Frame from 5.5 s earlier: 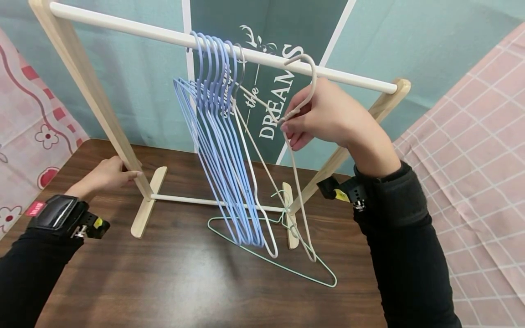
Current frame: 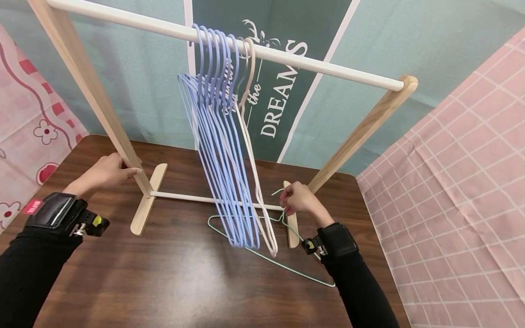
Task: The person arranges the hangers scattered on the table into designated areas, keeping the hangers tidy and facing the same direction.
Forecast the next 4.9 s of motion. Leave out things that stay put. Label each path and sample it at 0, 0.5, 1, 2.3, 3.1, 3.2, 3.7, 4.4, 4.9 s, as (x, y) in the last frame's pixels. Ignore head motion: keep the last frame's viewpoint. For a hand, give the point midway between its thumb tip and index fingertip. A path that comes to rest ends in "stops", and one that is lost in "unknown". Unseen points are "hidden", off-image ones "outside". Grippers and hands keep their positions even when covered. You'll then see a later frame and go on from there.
mint green wire hanger: (276, 240) (275, 240) (275, 240) (273, 241) (271, 237) (270, 236) (271, 234) (272, 231) (272, 226)
right hand: (288, 204) (289, 216) (292, 220) (288, 227) (287, 221) (286, 221) (287, 218) stops

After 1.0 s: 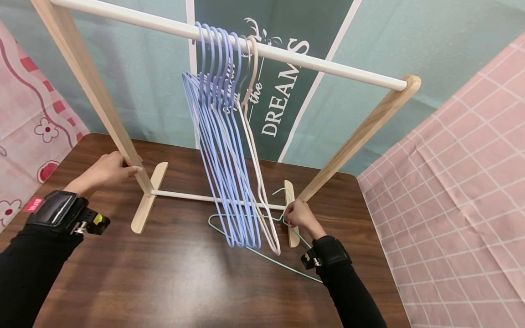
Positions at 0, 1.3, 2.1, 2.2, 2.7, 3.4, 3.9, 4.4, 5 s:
mint green wire hanger: (276, 240) (273, 240) (271, 237) (271, 236) (271, 234) (273, 230) (273, 226) stops

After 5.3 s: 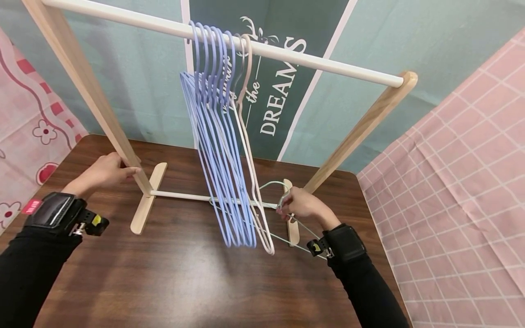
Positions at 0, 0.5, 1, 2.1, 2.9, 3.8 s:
mint green wire hanger: (274, 222) (277, 214) (279, 210) (286, 193) (288, 168) (287, 136)
right hand: (285, 214) (291, 206) (292, 202) (297, 186) (297, 157) (297, 127)

